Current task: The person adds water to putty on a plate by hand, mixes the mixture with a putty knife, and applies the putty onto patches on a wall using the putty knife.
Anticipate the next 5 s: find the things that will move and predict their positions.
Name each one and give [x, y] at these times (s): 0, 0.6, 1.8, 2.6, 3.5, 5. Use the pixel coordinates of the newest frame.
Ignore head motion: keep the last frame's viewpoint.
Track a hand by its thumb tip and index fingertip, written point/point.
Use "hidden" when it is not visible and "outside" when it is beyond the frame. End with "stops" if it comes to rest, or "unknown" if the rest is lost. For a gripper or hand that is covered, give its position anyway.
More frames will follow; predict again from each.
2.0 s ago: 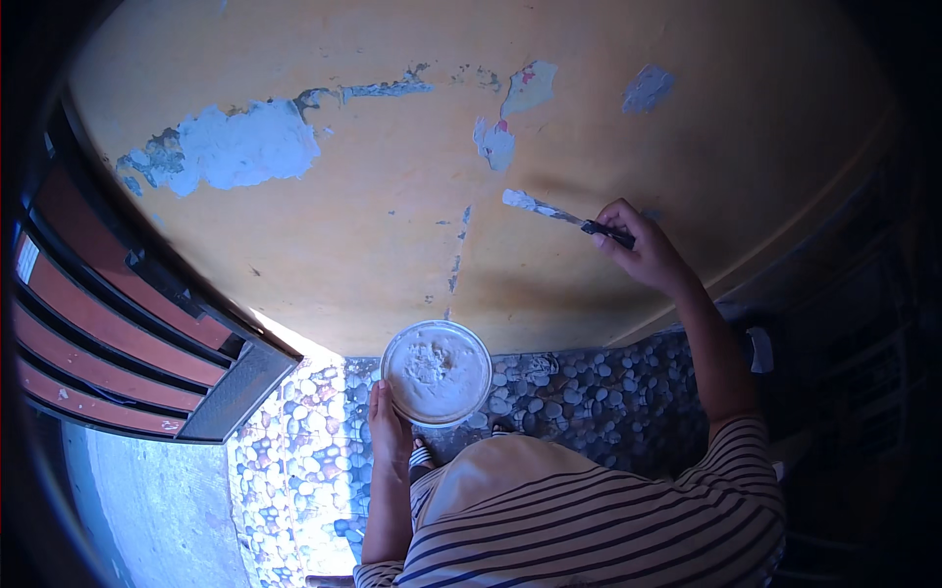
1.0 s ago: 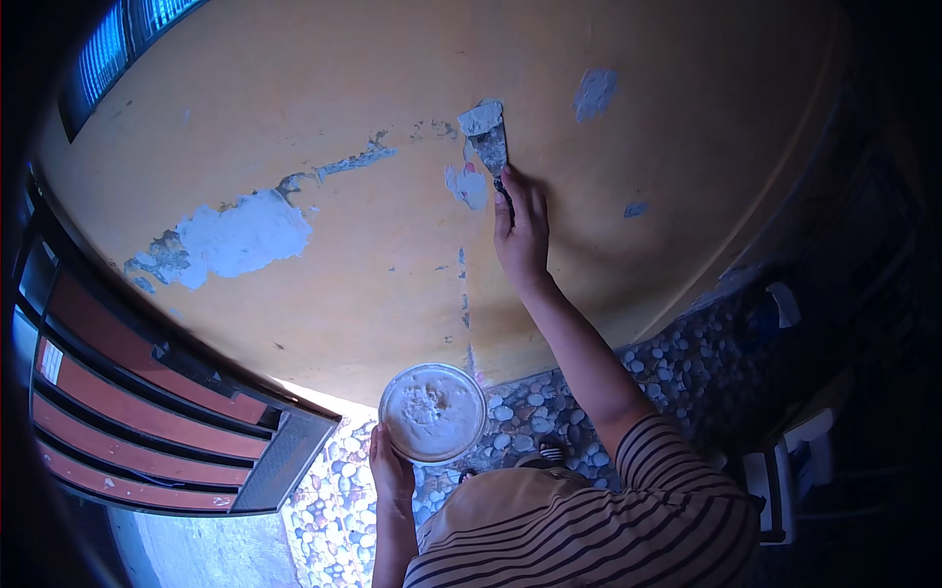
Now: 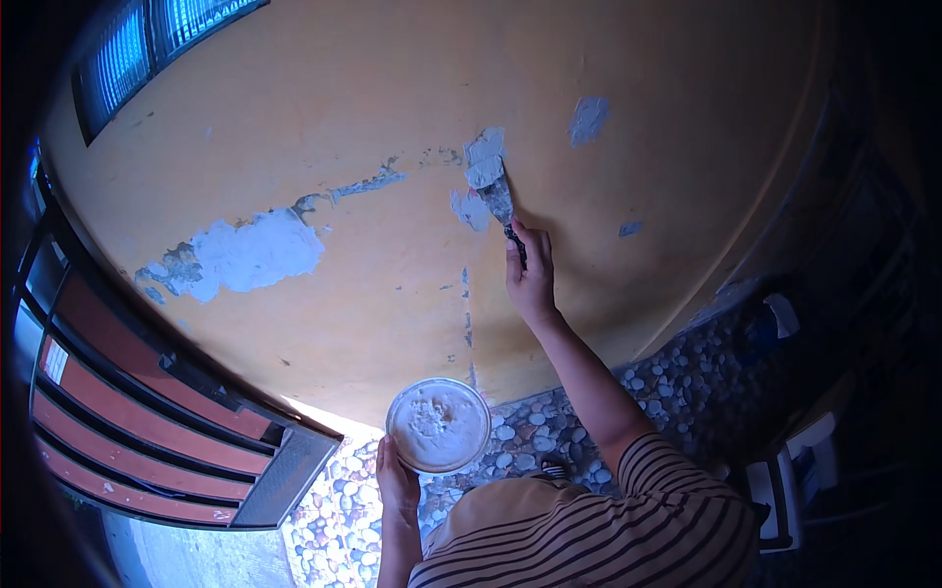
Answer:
round plate of putty: [437, 426] [449, 421] [471, 402] stops
black-handled putty knife: [503, 213] [553, 121] [512, 87] [509, 76] [530, 82] [513, 191]
left hand: [386, 437]/[398, 426] [399, 436]/[410, 427] [423, 418]/[433, 409] stops
right hand: [510, 239]/[517, 216] [581, 108]/[576, 97] [522, 66]/[534, 52] [521, 58]/[529, 40] [551, 63]/[564, 52] [531, 207]/[543, 209]

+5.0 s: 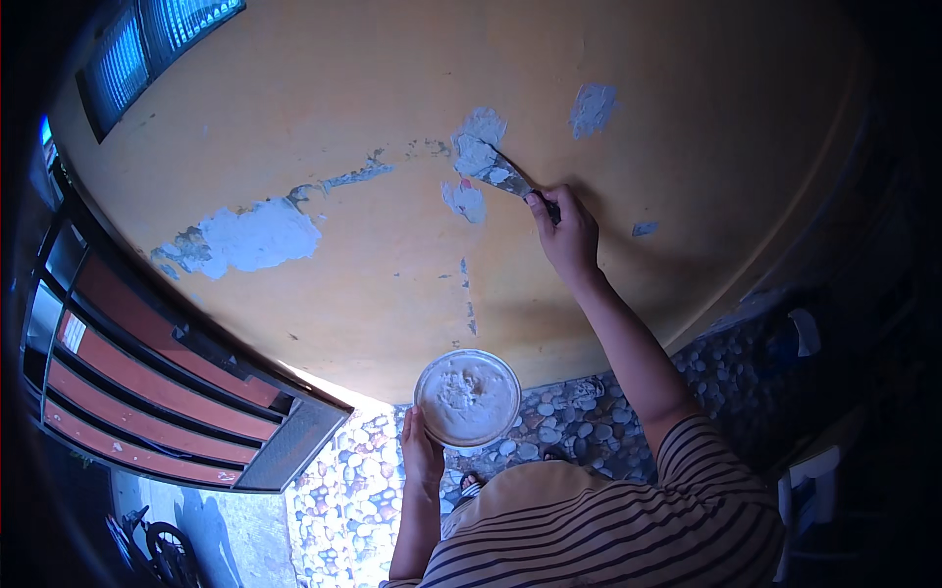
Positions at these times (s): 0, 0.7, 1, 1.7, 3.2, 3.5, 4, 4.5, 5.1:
round plate of putty: [467, 398] [472, 402] [474, 399] [457, 407] [436, 416] [439, 417] [450, 416] [458, 416] [462, 412]
black-handled putty knife: [515, 182] [528, 200] [524, 191] [491, 220] [483, 210] [494, 200] [482, 238] [495, 243] [510, 260]
left hand: [414, 408]/[426, 399] [418, 409]/[432, 401] [420, 407]/[433, 399] [407, 416]/[420, 406] [385, 422]/[399, 412] [389, 423]/[402, 412] [401, 429]/[413, 417] [407, 429]/[420, 421] [411, 424]/[424, 416]
right hand: [533, 200]/[547, 202] [538, 215]/[550, 219] [534, 207]/[547, 210] [493, 246]/[481, 241] [482, 230]/[476, 233] [498, 223]/[490, 226] [489, 261]/[487, 262] [506, 266]/[509, 259] [522, 279]/[521, 271]

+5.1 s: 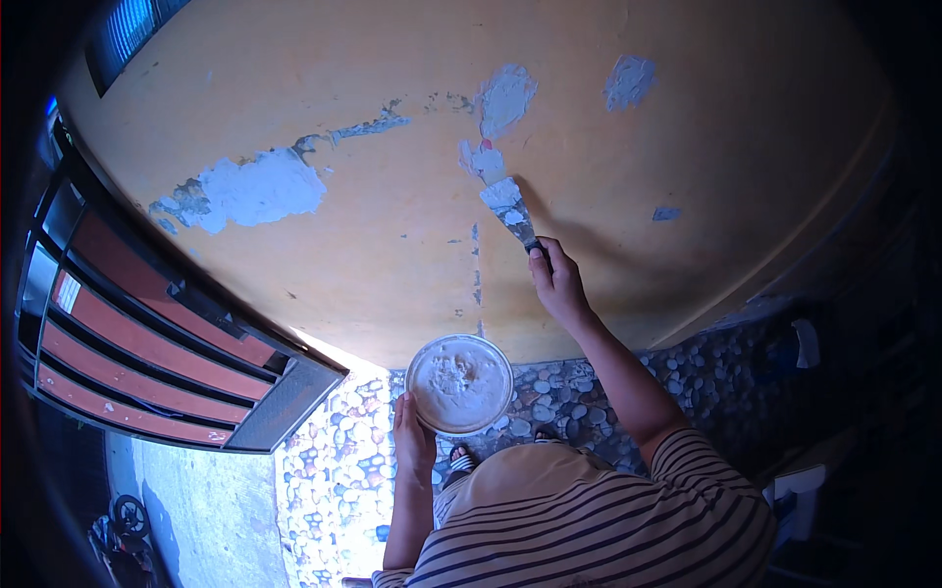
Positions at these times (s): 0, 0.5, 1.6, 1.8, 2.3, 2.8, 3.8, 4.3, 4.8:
round plate of putty: [459, 385] [446, 369] [501, 353] [513, 353] [513, 362] [516, 365] [541, 342] stops
black-handled putty knife: [523, 231] [525, 299] [597, 320] [656, 292] [653, 262] [651, 256] [610, 365] [570, 371] [580, 355]
left hand: [405, 394]/[419, 387] [389, 384]/[402, 375] [441, 353]/[454, 346] [457, 351]/[471, 344] [460, 360]/[473, 353] [465, 360]/[478, 353] [485, 340]/[500, 339] [491, 349]/[503, 349] [499, 347]/[510, 346]
right hand: [533, 252]/[533, 244] [551, 308]/[543, 292] [611, 344]/[609, 323] [654, 318]/[658, 308] [650, 279]/[658, 274] [645, 276]/[653, 273] [631, 373]/[625, 360] [588, 383]/[585, 369] [597, 368]/[595, 352]

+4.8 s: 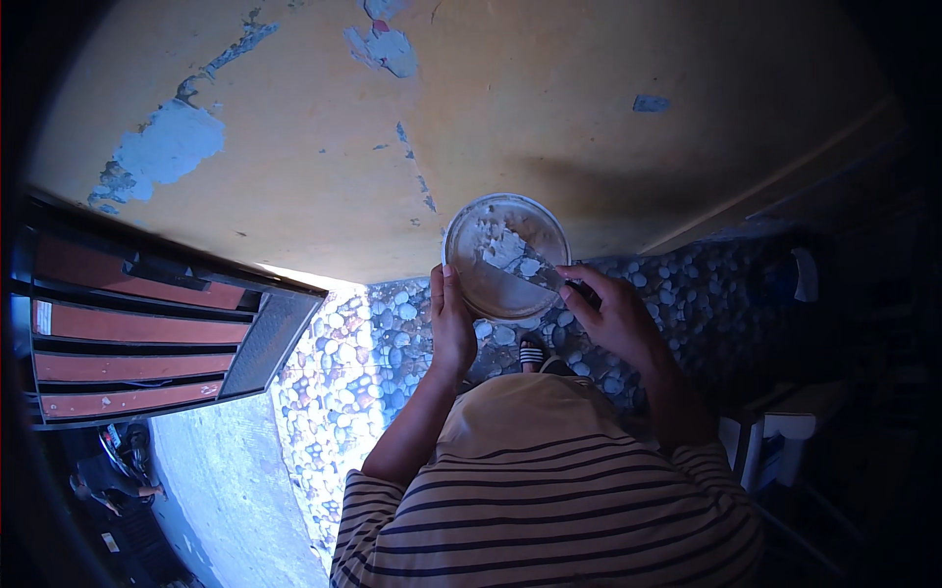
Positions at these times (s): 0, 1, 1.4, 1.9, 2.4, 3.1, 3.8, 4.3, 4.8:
round plate of putty: [506, 257] [519, 250] [526, 254] [553, 263] [551, 270] [541, 281] [524, 281] [517, 277] [518, 275]
black-handled putty knife: [545, 275] [565, 266] [562, 261] [592, 255] [692, 164] [700, 99] [706, 81] [696, 95] [699, 99]
left hand: [446, 266]/[463, 262] [461, 255]/[478, 255] [466, 254]/[484, 254] [493, 256]/[511, 259] [494, 273]/[505, 265] [481, 293]/[490, 285] [464, 287]/[477, 280] [456, 280]/[471, 275] [457, 276]/[473, 272]
right hand: [566, 293]/[565, 271] [585, 285]/[584, 265] [584, 279]/[581, 259] [610, 276]/[608, 258] [713, 178]/[705, 174] [702, 95]/[717, 104] [707, 74]/[729, 84] [697, 88]/[715, 97] [701, 93]/[717, 103]

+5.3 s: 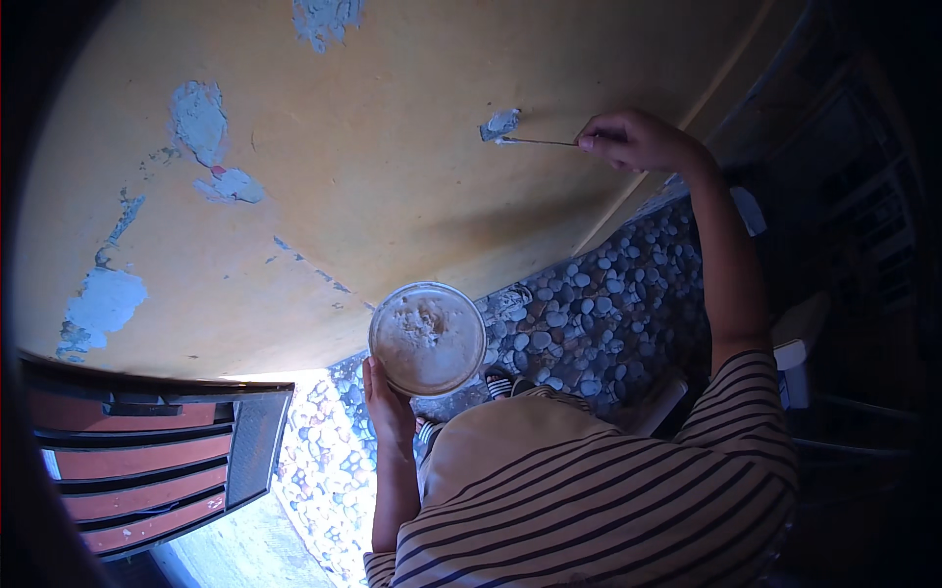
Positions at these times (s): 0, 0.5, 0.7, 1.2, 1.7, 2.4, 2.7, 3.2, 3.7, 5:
round plate of putty: [427, 340] [426, 319] [427, 318] [433, 328] [439, 346] [428, 331] [412, 342] [394, 358] [374, 375] [386, 371]
black-handled putty knife: [559, 143] [509, 314] [511, 310] [499, 303] [477, 313] [500, 294] [532, 203] [516, 180] [485, 169] [497, 177]
left hand: [370, 358]/[385, 348] [366, 342]/[384, 330] [368, 340]/[386, 330] [372, 346]/[392, 339] [372, 344]/[395, 339] [370, 335]/[390, 326] [353, 353]/[371, 341] [336, 371]/[354, 358] [320, 388]/[337, 378] [330, 388]/[342, 374]
right hand: [586, 144]/[586, 149] [542, 319]/[530, 315] [533, 323]/[530, 315] [521, 306]/[516, 302] [502, 307]/[494, 302] [521, 292]/[505, 293] [538, 228]/[528, 215] [516, 208]/[522, 186] [472, 196]/[490, 170] [473, 210]/[492, 186]

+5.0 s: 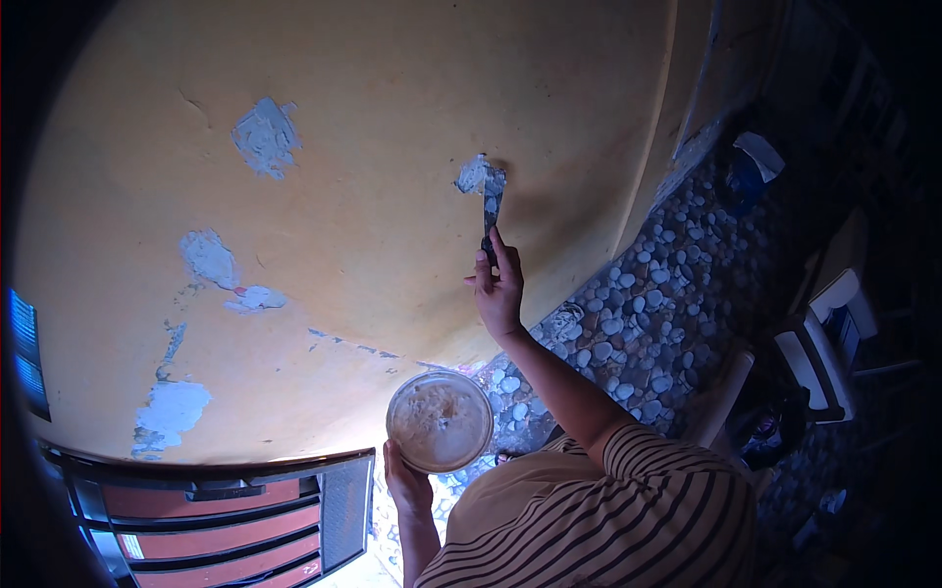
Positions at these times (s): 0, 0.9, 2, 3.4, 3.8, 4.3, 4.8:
round plate of putty: [440, 422] [440, 422] [443, 430] [428, 438] [415, 442] [406, 436] [389, 433]
black-handled putty knife: [490, 220] [491, 220] [469, 217] [475, 245] [479, 237] [459, 224] [452, 218]
left hand: [390, 446]/[401, 432] [391, 442]/[406, 430] [392, 449]/[406, 436] [379, 454]/[393, 441] [369, 458]/[383, 444] [363, 458]/[377, 440] [344, 450]/[361, 433]
right hand: [478, 258]/[488, 230] [482, 249]/[489, 223] [458, 240]/[470, 213] [464, 277]/[472, 252] [484, 246]/[467, 245] [462, 236]/[443, 241] [451, 226]/[438, 235]

